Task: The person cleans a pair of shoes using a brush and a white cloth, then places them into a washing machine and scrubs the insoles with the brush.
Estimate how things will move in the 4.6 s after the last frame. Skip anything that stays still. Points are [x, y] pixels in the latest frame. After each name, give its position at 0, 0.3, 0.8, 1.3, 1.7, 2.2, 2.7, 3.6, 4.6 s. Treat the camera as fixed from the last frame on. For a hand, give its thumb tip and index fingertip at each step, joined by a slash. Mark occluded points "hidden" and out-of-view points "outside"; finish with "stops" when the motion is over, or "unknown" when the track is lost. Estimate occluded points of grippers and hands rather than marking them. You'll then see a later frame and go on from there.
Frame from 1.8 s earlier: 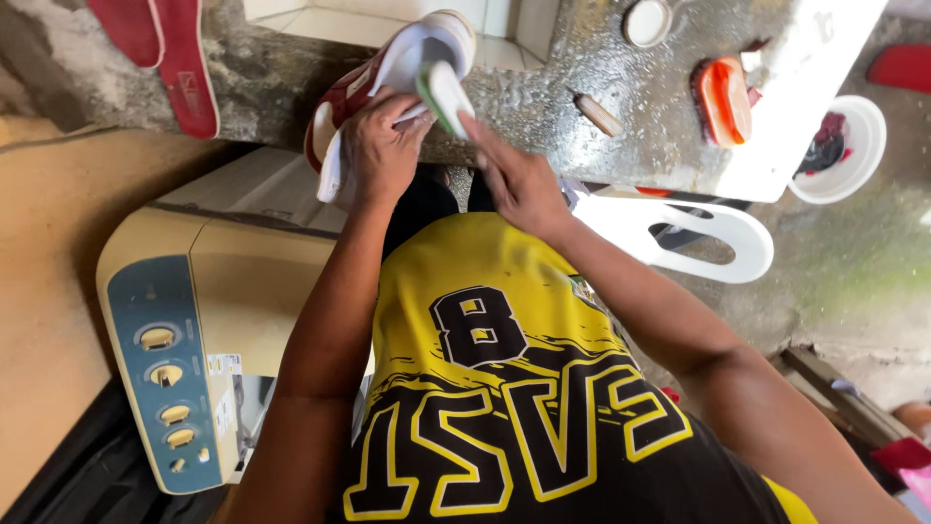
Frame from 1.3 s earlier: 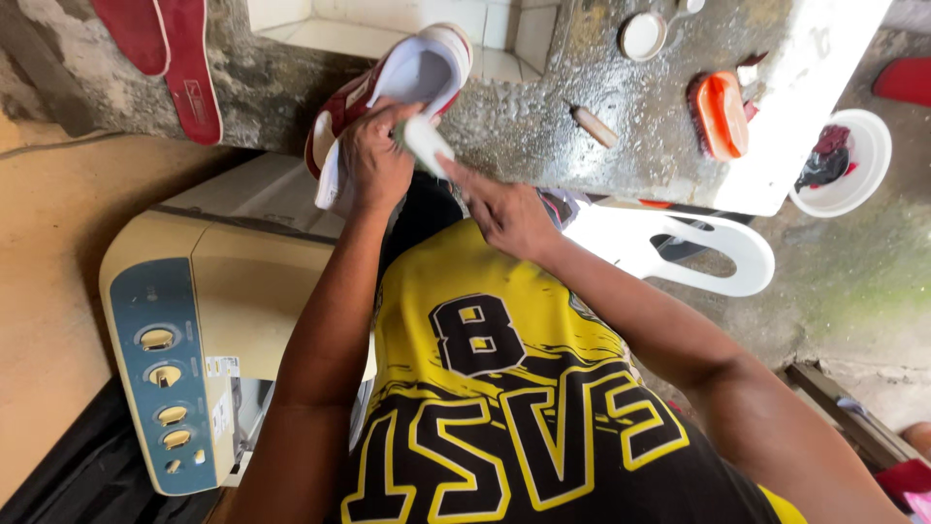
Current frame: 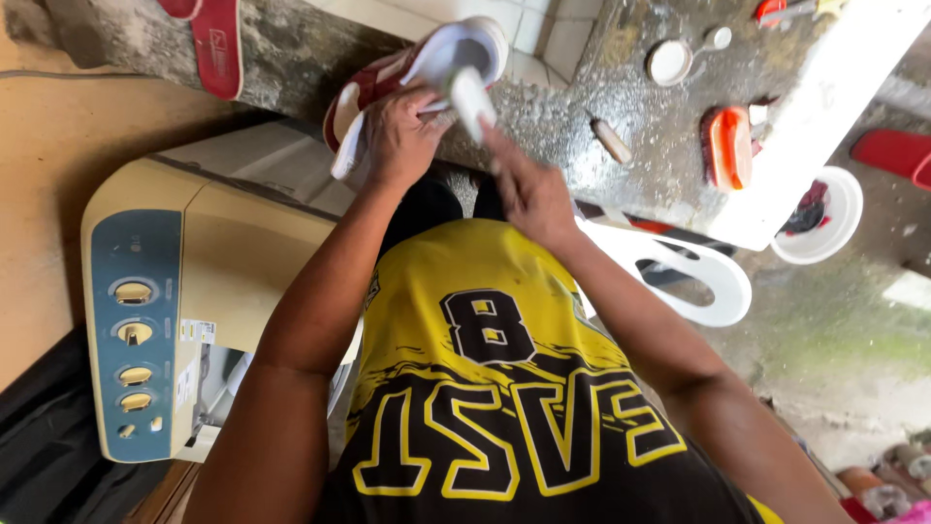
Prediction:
red and white sneaker: [407, 82] [410, 82] [422, 80] [426, 82] [426, 81] [422, 79] [429, 83] [447, 112] [449, 91]
white brush with green bristles: [474, 108] [520, 118] [469, 113] [565, 158] [557, 104] [498, 104] [488, 94] [528, 159] [510, 139]
left hand: [454, 111]/[449, 98] [456, 122]/[439, 90] [445, 119]/[437, 109] [446, 132]/[443, 122] [468, 112]/[461, 95] [445, 116]/[459, 94] [468, 136]/[474, 116] [476, 157]/[472, 148] [476, 143]/[477, 135]
right hand: [502, 169]/[486, 123] [526, 176]/[530, 127] [494, 179]/[484, 135] [567, 200]/[574, 159] [561, 167]/[566, 118] [530, 159]/[514, 116] [509, 138]/[495, 98] [549, 214]/[540, 169] [519, 193]/[515, 143]

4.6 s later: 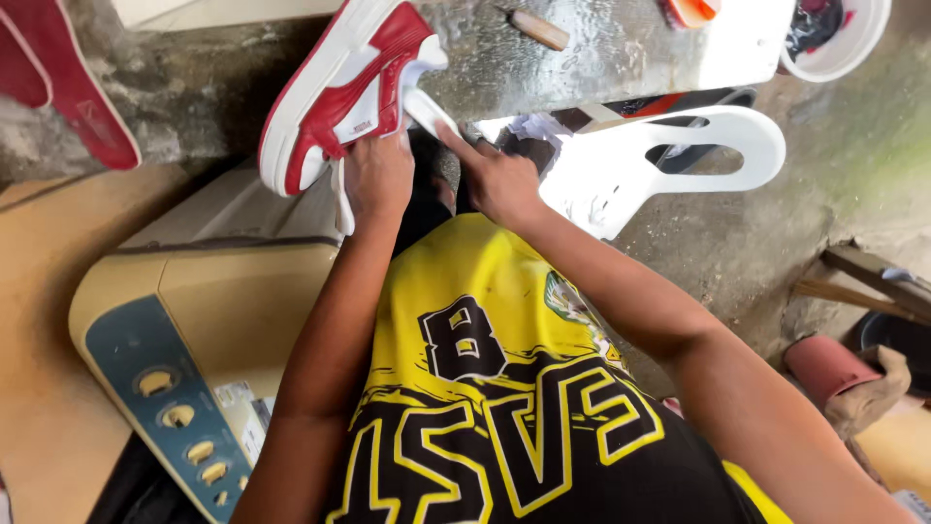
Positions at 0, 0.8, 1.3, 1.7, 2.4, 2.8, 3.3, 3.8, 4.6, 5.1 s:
red and white sneaker: [349, 87] [350, 82] [361, 105] [363, 98] [350, 76] [343, 54] [333, 65] [320, 63] [306, 56] [316, 54]
white brush with green bristles: [431, 115] [482, 120] hidden hidden [432, 89] [435, 88] [405, 75] [392, 80] [390, 43] [408, 115]
left hand: [401, 131]/[399, 121] [402, 127]/[401, 113] [404, 144]/[398, 122] [408, 140]/[405, 135] [415, 107]/[402, 101] [401, 96]/[392, 96] [391, 102]/[386, 90] [382, 103]/[376, 86] [367, 102]/[358, 117] [374, 109]/[360, 84]
right hand: [465, 165]/[436, 118] [524, 151]/[502, 134] unknown

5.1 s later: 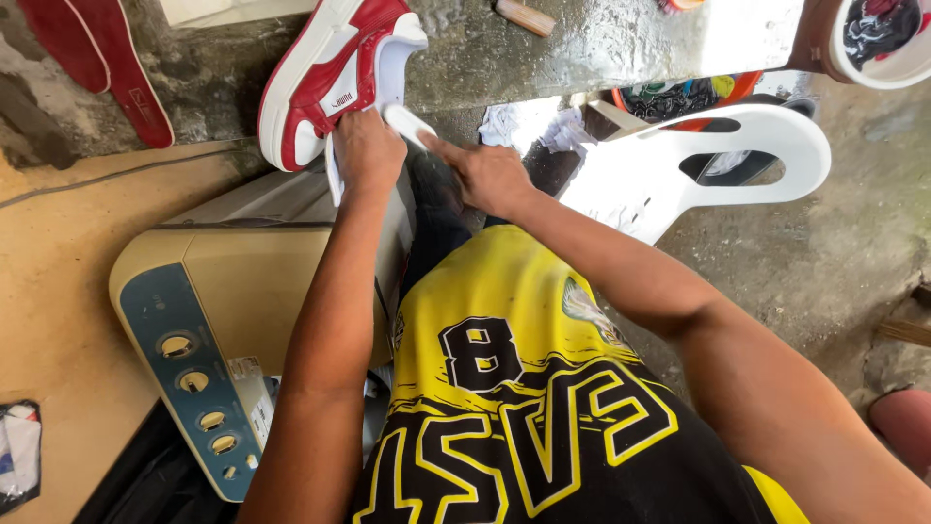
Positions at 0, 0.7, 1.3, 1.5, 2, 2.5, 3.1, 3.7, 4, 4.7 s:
red and white sneaker: [332, 76] [323, 85] [324, 78] [318, 87] [314, 79] [314, 76] [278, 91] [323, 97] [335, 89] [334, 104]
white brush with green bristles: [412, 128] [383, 70] [409, 112] [383, 65] [390, 84] [433, 159] [530, 98] [461, 120] [387, 115] [601, 66]
left hand: [384, 124]/[372, 101] [386, 107]/[376, 124] [383, 108]/[373, 124] [381, 112]/[367, 120] [379, 116]/[366, 122] [364, 128]/[355, 76] [318, 132]/[309, 90] [357, 122]/[348, 111] [372, 127]/[365, 111] [351, 134]/[369, 115]
right hand: [453, 169]/[420, 122] [428, 124]/[402, 75] [444, 175]/[420, 112] [429, 128]/[397, 72] [432, 160]/[402, 93] [473, 190]/[449, 159] [551, 154]/[546, 110] [490, 167]/[455, 125] [465, 166]/[418, 127] [593, 133]/[614, 84]

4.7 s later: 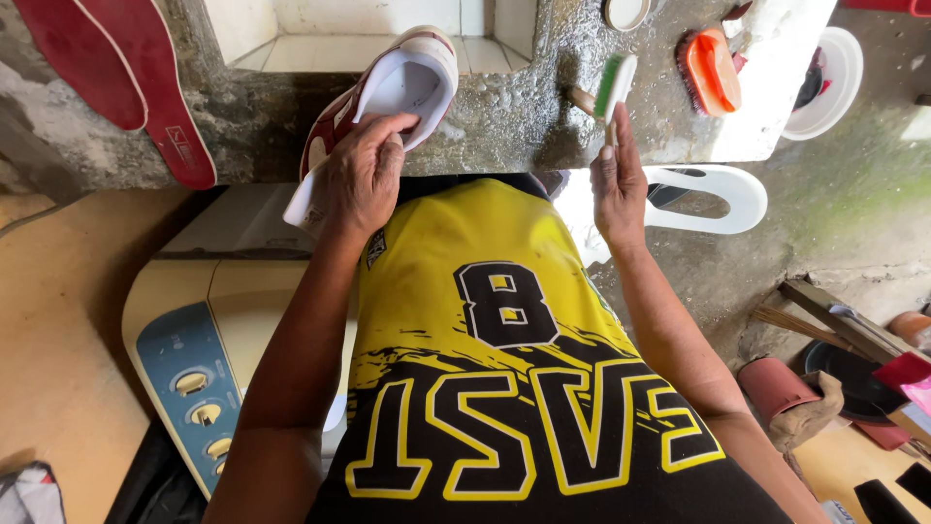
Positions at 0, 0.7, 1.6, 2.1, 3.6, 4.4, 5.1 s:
red and white sneaker: [378, 108] [370, 122] [361, 116] [365, 112] [348, 131] [310, 158] [345, 120]
white brush with green bristles: [615, 93] [640, 32] [449, 141] [426, 142] [461, 8] [396, 49] [631, 25]
left hand: [393, 137]/[410, 121] [403, 126]/[415, 96] [407, 119]/[394, 73] [414, 114]/[394, 70] [397, 133]/[385, 96] [278, 199]/[216, 176] [326, 133]/[246, 94]
right hand: [606, 151]/[625, 110] [654, 91]/[648, 52] [507, 186]/[477, 156] [502, 176]/[464, 152] [469, 83]/outside [434, 100]/[427, 60] [660, 74]/[656, 39]

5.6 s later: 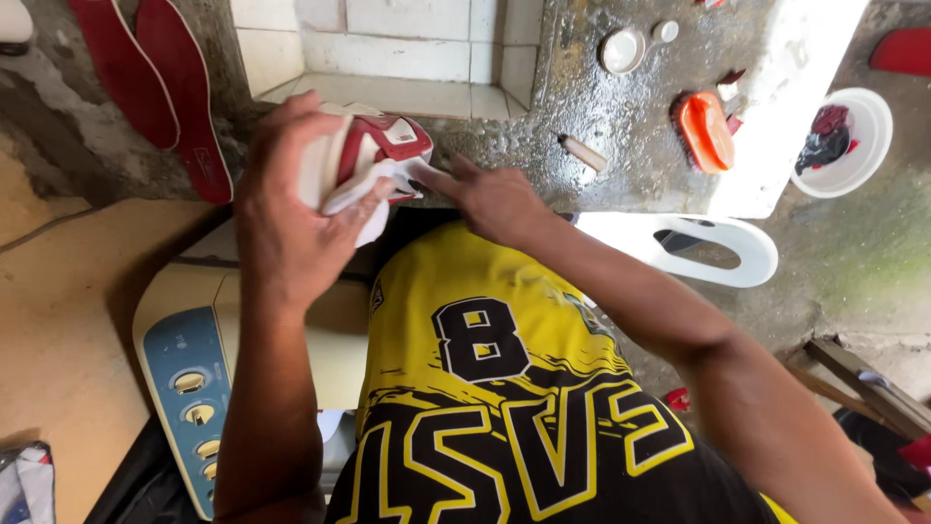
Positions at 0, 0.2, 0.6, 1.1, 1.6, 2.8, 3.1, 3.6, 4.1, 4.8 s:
red and white sneaker: [364, 157] [368, 147] [373, 148] [302, 144] [265, 156] [330, 159] [330, 159] [330, 159] [330, 159] [298, 134]
white brush with green bristles: [417, 175] [454, 159] [441, 157] [373, 158] [466, 118] hidden hidden hidden [476, 76] [420, 141]
left hand: [380, 178]/[326, 121] [385, 167]/[338, 124] [386, 166]/[341, 125] [260, 140]/[229, 96] [182, 149]/[173, 97] [172, 146]/[152, 134] [113, 170]/[85, 160] [139, 183]/[116, 175] [365, 205]/[327, 222] [321, 180]/[301, 185]
right hand: [478, 206]/[431, 167] [492, 200]/[451, 159] [472, 195]/[438, 156] [465, 175]/[401, 151] [503, 164]/[472, 129] [296, 419]/[251, 427] [279, 471]/[236, 482] [308, 463]/[263, 476] [489, 132]/[472, 136] [454, 176]/[457, 159]

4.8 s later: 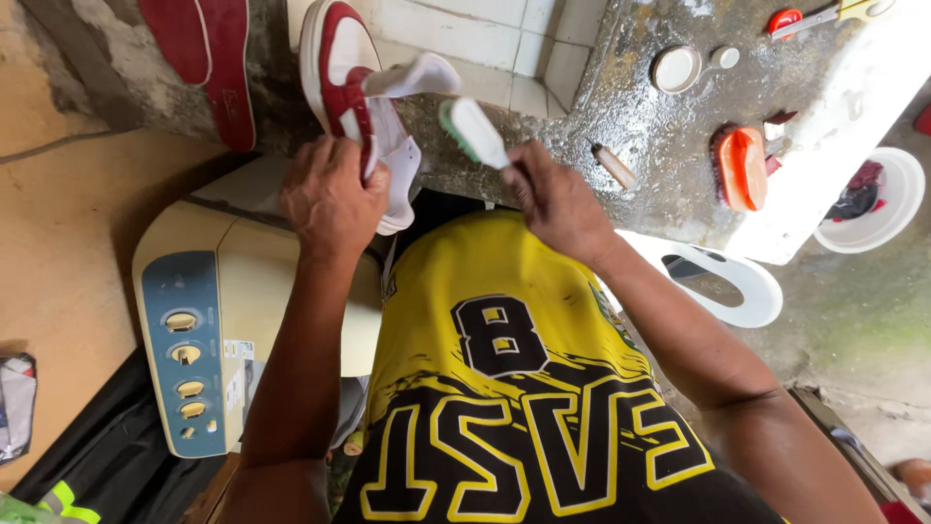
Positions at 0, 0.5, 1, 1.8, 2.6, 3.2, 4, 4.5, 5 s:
red and white sneaker: [364, 114] [392, 99] [399, 93] [388, 106] [364, 113] [379, 113] [364, 91] [386, 105] [384, 106]
white brush with green bristles: [477, 135] [431, 124] [447, 159] [466, 168] [510, 135] [469, 174] [502, 137] [476, 126] [693, 70]
left hand: [370, 161]/[349, 163] [427, 159]/[377, 116] [433, 152]/[389, 99] [414, 159]/[367, 104] [333, 179]/[305, 144] [418, 192]/[400, 169] [425, 169]/[427, 114] [434, 166]/[440, 93] [440, 171]/[431, 117]
right hand: [506, 176]/[511, 159] [451, 171]/[418, 133] [460, 181]/[435, 150] [498, 208]/[461, 162] [525, 180]/[519, 142] [500, 215]/[459, 181] [480, 187]/[492, 139] [479, 184]/[488, 135] [693, 127]/[693, 88]

